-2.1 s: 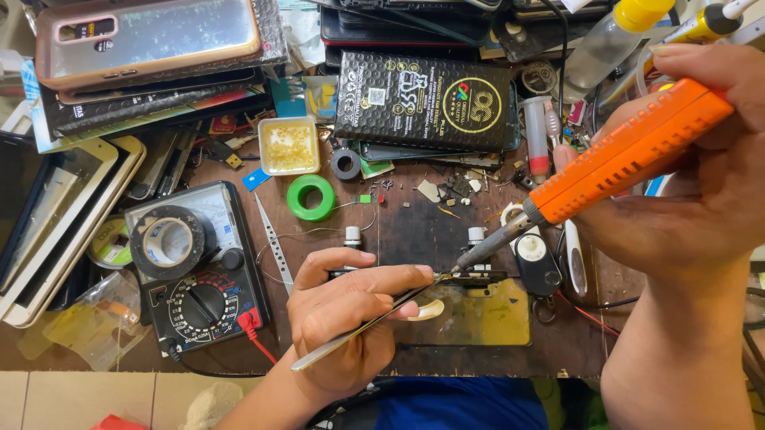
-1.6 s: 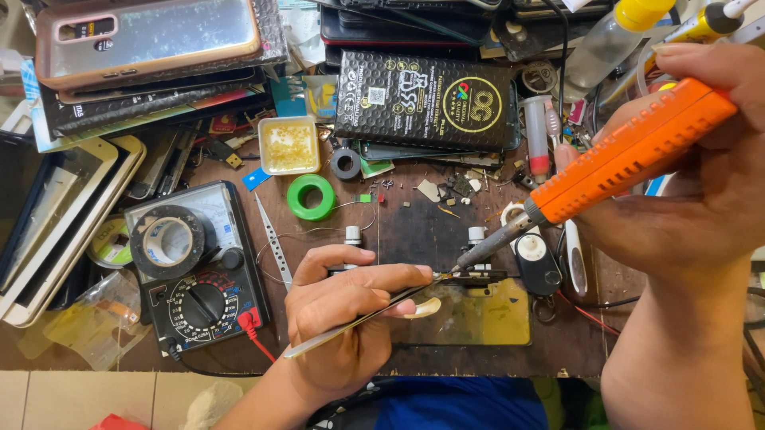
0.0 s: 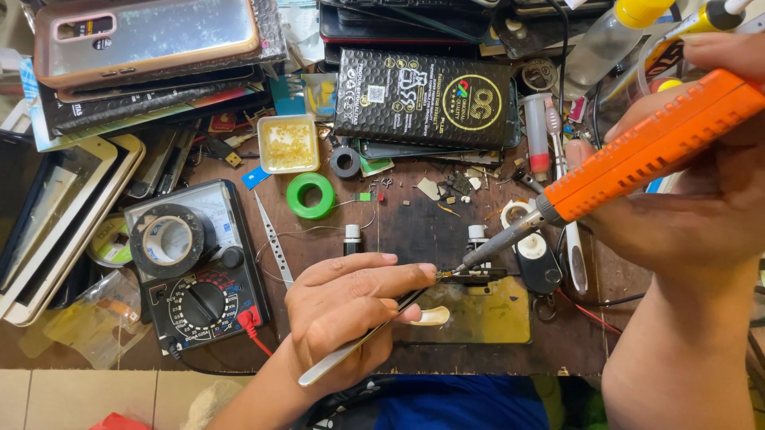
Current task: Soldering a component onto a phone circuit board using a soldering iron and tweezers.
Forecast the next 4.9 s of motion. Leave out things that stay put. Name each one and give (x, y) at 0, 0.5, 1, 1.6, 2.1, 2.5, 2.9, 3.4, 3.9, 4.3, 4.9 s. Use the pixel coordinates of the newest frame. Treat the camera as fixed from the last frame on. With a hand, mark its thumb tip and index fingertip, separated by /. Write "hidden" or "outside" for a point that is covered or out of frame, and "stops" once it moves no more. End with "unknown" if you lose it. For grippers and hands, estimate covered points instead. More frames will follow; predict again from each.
orange soldering iron: (619, 164) (614, 165) (628, 182) (626, 181) (619, 183) (619, 183) (619, 184) (619, 184) (619, 184) (625, 182) (664, 179)
right hand: (571, 144)/(688, 57) (568, 148)/(679, 67) (603, 147)/(644, 155) (594, 149)/(639, 153) (581, 152)/(656, 117) (580, 151)/(653, 120) (582, 152)/(648, 127) (583, 150)/(664, 106) (581, 151)/(666, 107) (591, 151)/(645, 140) (626, 131)/(677, 131)

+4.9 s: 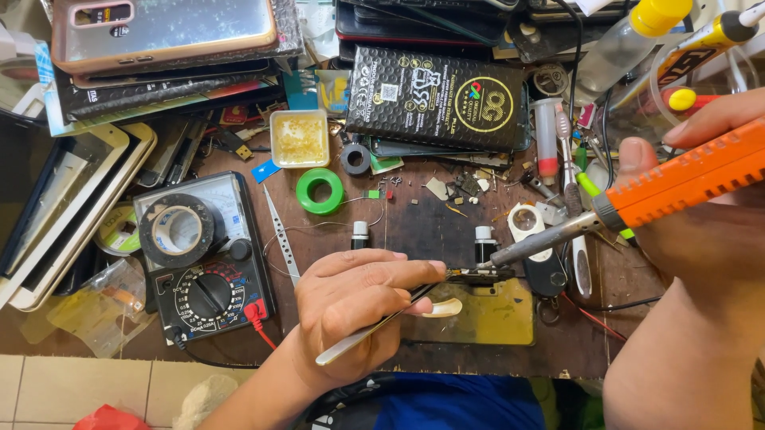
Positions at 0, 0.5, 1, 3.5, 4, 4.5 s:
metal tweezers: (379, 324) (380, 323) (379, 322) (352, 343) (476, 429) outside
left hand: (420, 298)/(400, 306) (422, 297)/(399, 305) (421, 297)/(398, 307) (350, 343)/(365, 299) (462, 419)/(485, 378) outside/(515, 424)

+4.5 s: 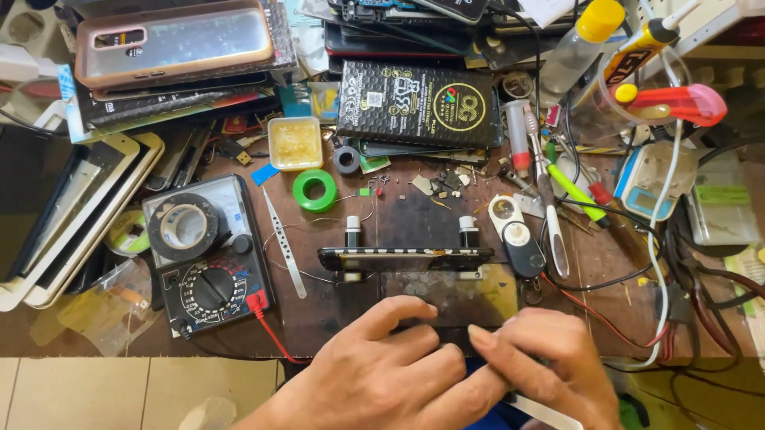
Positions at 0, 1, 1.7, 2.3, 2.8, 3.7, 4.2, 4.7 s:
metal tweezers: (540, 412) (565, 274) (538, 232) (529, 223) (530, 224) (538, 233) (541, 237) (541, 247)
left hand: (486, 378)/(487, 366) (429, 277)/(426, 258) (440, 276)/(423, 250) (441, 281)/(424, 250) (435, 277)/(424, 249) (437, 275)/(425, 249) (435, 278)/(422, 251) (438, 281)/(429, 255)
right hand: (496, 419)/(475, 334) (503, 277)/(512, 254) (483, 237)/(485, 237) (474, 233)/(474, 234) (473, 233)/(475, 234) (484, 236)/(484, 237) (486, 238)/(487, 238) (485, 246)/(489, 240)

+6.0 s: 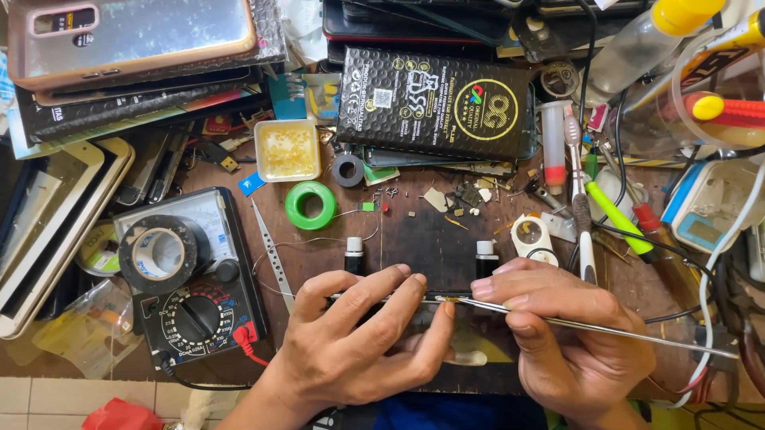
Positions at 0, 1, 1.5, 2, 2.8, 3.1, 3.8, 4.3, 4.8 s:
left hand: (430, 316)/(452, 316) (432, 317)/(452, 316) (456, 352)/(450, 318) (438, 326)/(450, 316) (444, 335)/(450, 317) (446, 338)/(450, 316) (460, 379)/(449, 324) (458, 380)/(450, 323) (460, 373)/(450, 315)

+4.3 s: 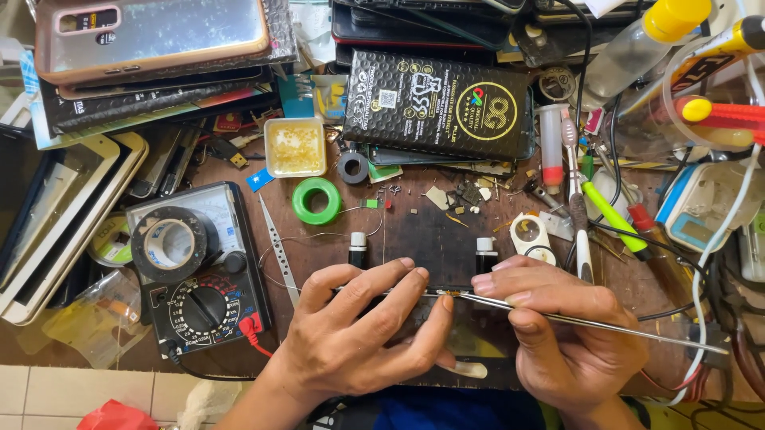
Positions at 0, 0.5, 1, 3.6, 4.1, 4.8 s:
orange soldering iron: hidden hidden hidden hidden outside (707, 188)
metal tweezers: (591, 322) (589, 317) (586, 310) (627, 347) stops
left hand: (457, 363)/(450, 310) (460, 356)/(450, 302) (465, 348)/(451, 299) (469, 354)/(452, 308) (468, 357)/(452, 310) (464, 348)/(449, 303)

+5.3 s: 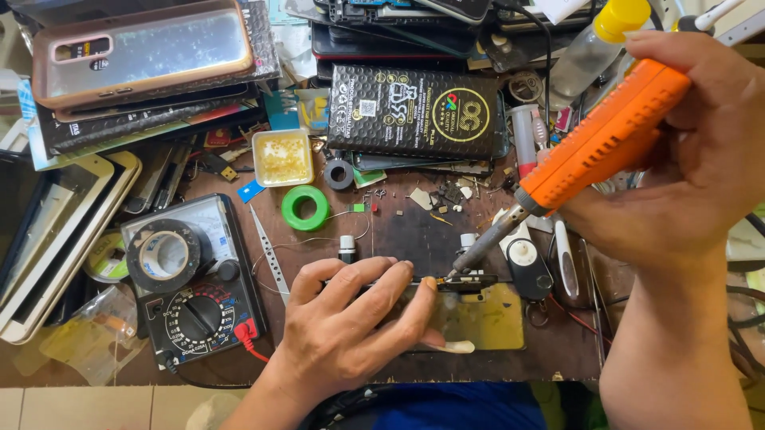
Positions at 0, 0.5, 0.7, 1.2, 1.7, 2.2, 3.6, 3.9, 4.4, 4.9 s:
orange soldering iron: (580, 155) (574, 161) (571, 161) (572, 161) (579, 161) (587, 161) (578, 164) (601, 157) (627, 147) (640, 148)
left hand: (450, 335)/(434, 289) (450, 334)/(435, 289) (450, 332)/(435, 288) (450, 333)/(435, 288) (450, 329)/(435, 288) (450, 332)/(434, 286) (450, 334)/(434, 288) (449, 333)/(433, 287) (449, 333)/(434, 288) (443, 350)/(425, 295)
right hand: (516, 155)/(641, 50) (532, 133)/(639, 52) (547, 122)/(634, 57) (510, 156)/(633, 57) (510, 164)/(653, 57) (519, 166)/(650, 63) (515, 172)/(650, 66) (536, 163)/(679, 55) (576, 143)/(704, 43) (585, 144)/(715, 53)

